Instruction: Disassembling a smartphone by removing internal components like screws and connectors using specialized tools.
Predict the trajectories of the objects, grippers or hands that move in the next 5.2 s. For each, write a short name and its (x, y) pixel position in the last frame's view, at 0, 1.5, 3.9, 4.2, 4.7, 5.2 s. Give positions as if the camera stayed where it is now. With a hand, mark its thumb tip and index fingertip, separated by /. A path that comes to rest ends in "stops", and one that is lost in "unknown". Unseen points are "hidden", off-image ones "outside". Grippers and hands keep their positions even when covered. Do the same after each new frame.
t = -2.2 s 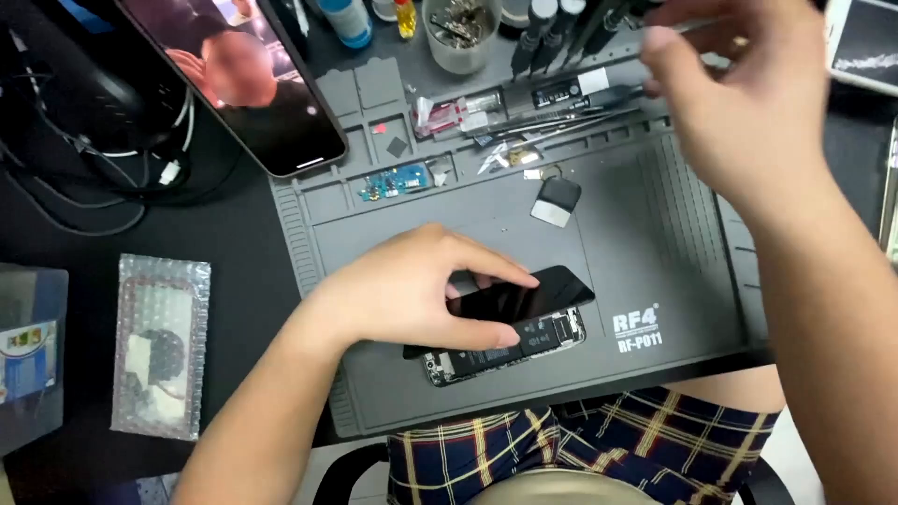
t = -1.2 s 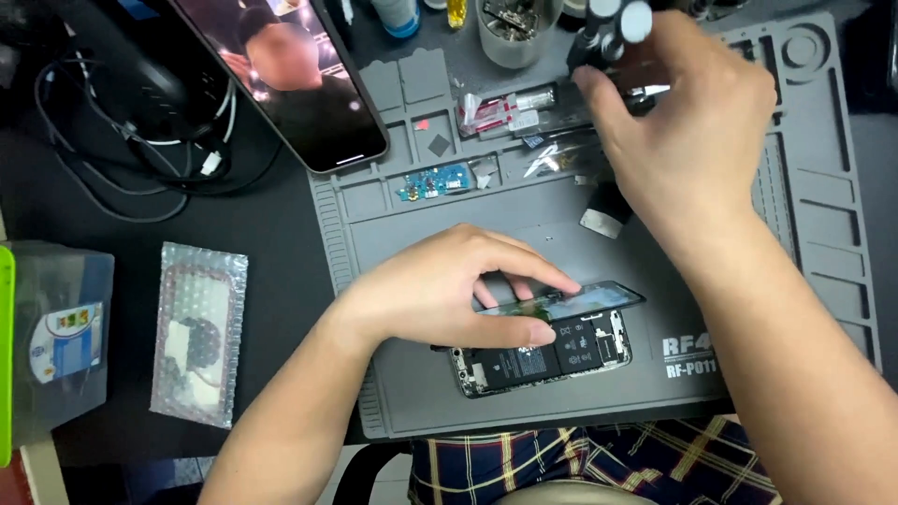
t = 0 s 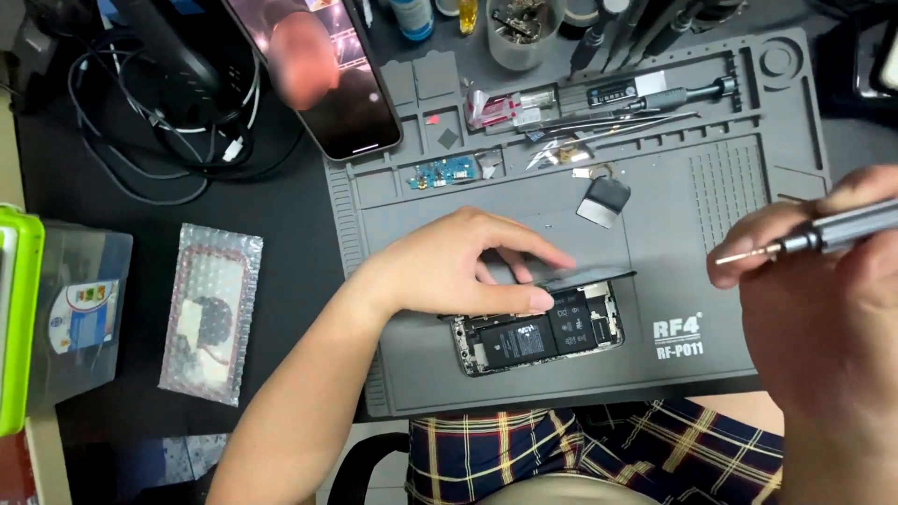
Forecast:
black smartphone display panel: (554, 286) (500, 282) (554, 277) (552, 280) (550, 277) (537, 278)
precision screwdriver: (828, 233) (597, 338) (737, 252) (695, 235) (743, 261) (740, 337)
left hand: (543, 303)/(571, 272) (506, 282)/(513, 300) (533, 283)/(567, 244) (533, 288)/(569, 247) (530, 283)/(563, 243) (525, 281)/(546, 254)
right hand: (879, 246)/(820, 209) (572, 338)/(583, 314) (740, 265)/(728, 225) (715, 247)/(678, 203) (749, 274)/(721, 212) (738, 357)/(743, 321)

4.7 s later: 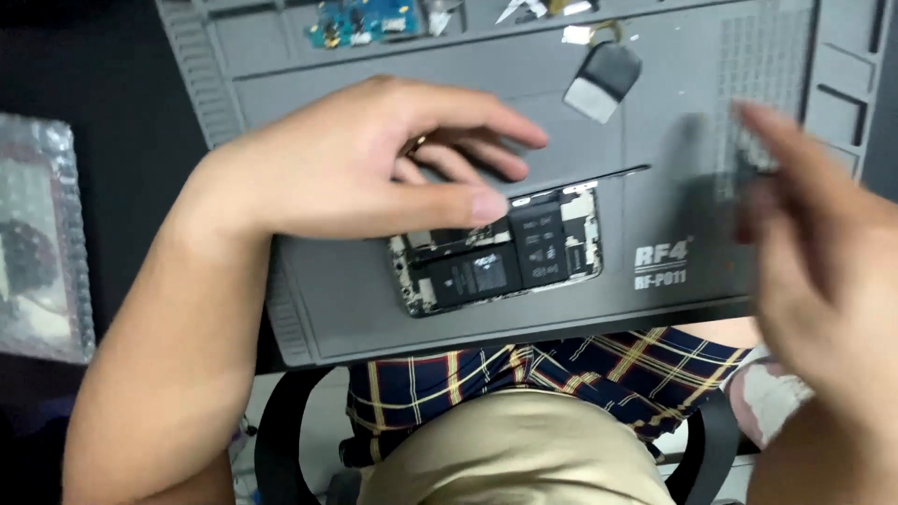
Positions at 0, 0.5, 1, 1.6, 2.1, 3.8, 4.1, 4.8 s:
black smartphone display panel: (522, 198) (503, 200) (482, 211) (480, 214) (497, 204) (520, 188) (503, 195) (486, 231)
precision screwdriver: (758, 175) (708, 258) (522, 254) (460, 266) (505, 274) (707, 165) (768, 265) (518, 249)
left hand: (494, 209)/(542, 146) (486, 206)/(516, 162) (469, 210)/(495, 186) (472, 210)/(500, 181) (479, 210)/(522, 166) (497, 197)/(545, 134) (478, 207)/(528, 142) (479, 220)/(511, 193)
right hand: (764, 192)/(744, 106) (702, 279)/(712, 240) (528, 287)/(525, 240) (471, 293)/(450, 246) (530, 283)/(455, 260) (722, 185)/(726, 90) (728, 335)/(748, 282) (527, 269)/(524, 236)

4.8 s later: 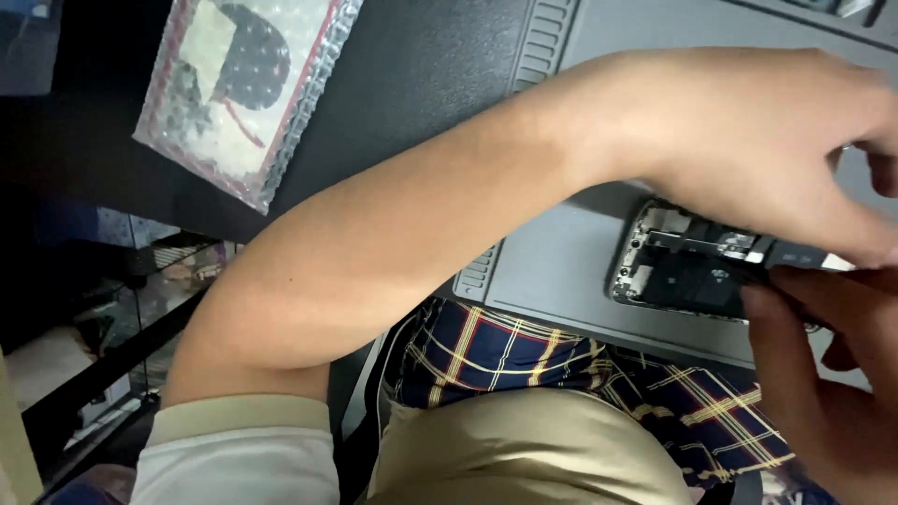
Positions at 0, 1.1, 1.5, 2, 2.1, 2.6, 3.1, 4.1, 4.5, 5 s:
black smartphone display panel: (842, 260) (819, 249) (830, 246) (878, 244) (884, 242) outside outside outside outside outside
precision screwdriver: (765, 281) (728, 284) (725, 275) (740, 282) (753, 290) (769, 307) (754, 293) (746, 289) (791, 303) (789, 286)
left hand: (884, 249)/(890, 230) (889, 246)/(876, 259) (894, 247)/(882, 261) outside/(884, 227) outside/(890, 222) outside outside outside outside outside
right hand: (766, 305)/(784, 271) (723, 303)/(722, 250) (733, 306)/(725, 261) (752, 314)/(751, 279) (761, 323)/(771, 284) (760, 325)/(785, 300) (752, 305)/(776, 284) (743, 303)/(763, 285) (758, 293)/(745, 271) (740, 298)/(738, 245)

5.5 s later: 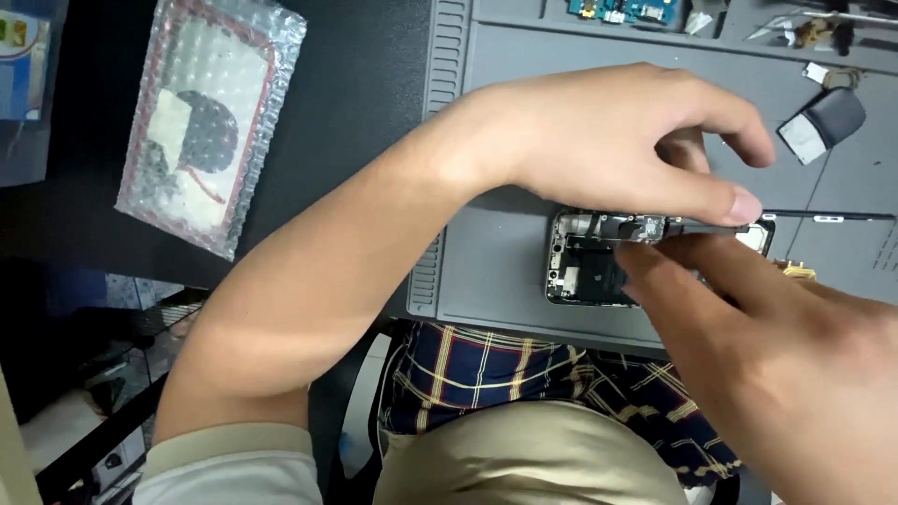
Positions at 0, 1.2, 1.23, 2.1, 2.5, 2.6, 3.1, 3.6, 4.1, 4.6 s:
black smartphone display panel: (744, 213) (753, 205) (756, 206) (758, 209) (755, 217) (749, 218) (722, 231) (719, 229) stops
precision screwdriver: (688, 274) (897, 227) (895, 228) (890, 279) (779, 315) (750, 296) (662, 266) (661, 269) (613, 268) (607, 268)
left hand: (748, 214)/(762, 177) (743, 215)/(791, 158) (741, 217)/(791, 160) (745, 215)/(790, 161) (758, 226)/(777, 180) (756, 229)/(770, 185) (747, 223)/(748, 199) (740, 214)/(736, 203) stops
right hand: (688, 275)/(640, 249) outside outside outside (775, 340)/(780, 305) (750, 315)/(752, 284) (672, 278)/(675, 260) (664, 272)/(663, 258) (620, 291)/(622, 255) (617, 284)/(613, 258)

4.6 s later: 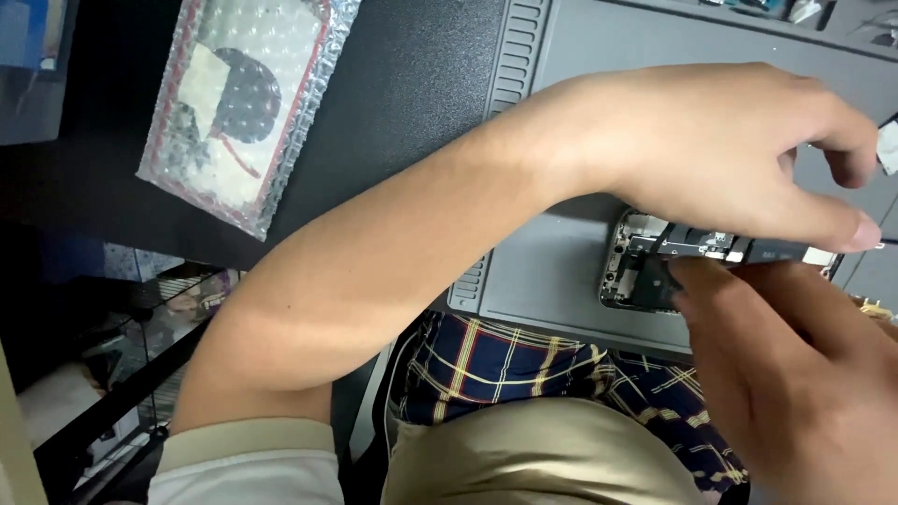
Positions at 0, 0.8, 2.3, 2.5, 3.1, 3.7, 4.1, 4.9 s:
black smartphone display panel: (814, 243) (833, 242) (827, 246) (826, 246) (815, 255) (789, 258) (791, 256) (797, 256)
precision screwdriver: (676, 278) (729, 284) (723, 305) (722, 304) (713, 302) (704, 301) (689, 285) (686, 289)
left hand: (868, 239)/(835, 211) (884, 243)/(857, 201) (882, 249)/(858, 202) (885, 247)/(860, 201) (860, 247)/(848, 207) (845, 247)/(858, 215) (846, 250)/(856, 232) (841, 244)/(857, 239)
right hand: (688, 295)/(684, 267) (744, 311)/(733, 301) (708, 317)/(724, 290) (707, 313)/(724, 286) (704, 313)/(716, 287) (706, 319)/(714, 287) (693, 303)/(702, 276) (699, 309)/(688, 274)

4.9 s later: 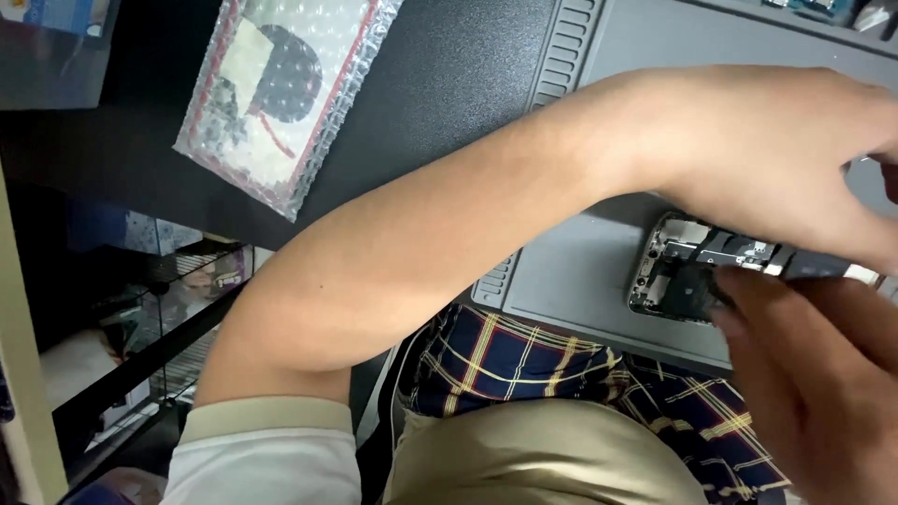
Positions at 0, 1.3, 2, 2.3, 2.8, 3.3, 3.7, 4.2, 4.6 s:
black smartphone display panel: (846, 262) outside outside outside outside outside stops
precision screwdriver: (720, 292) (889, 383) outside outside outside outside outside outside outside
right hand: (733, 312)/(723, 276) (829, 376)/(869, 355) outside outside outside outside outside outside outside

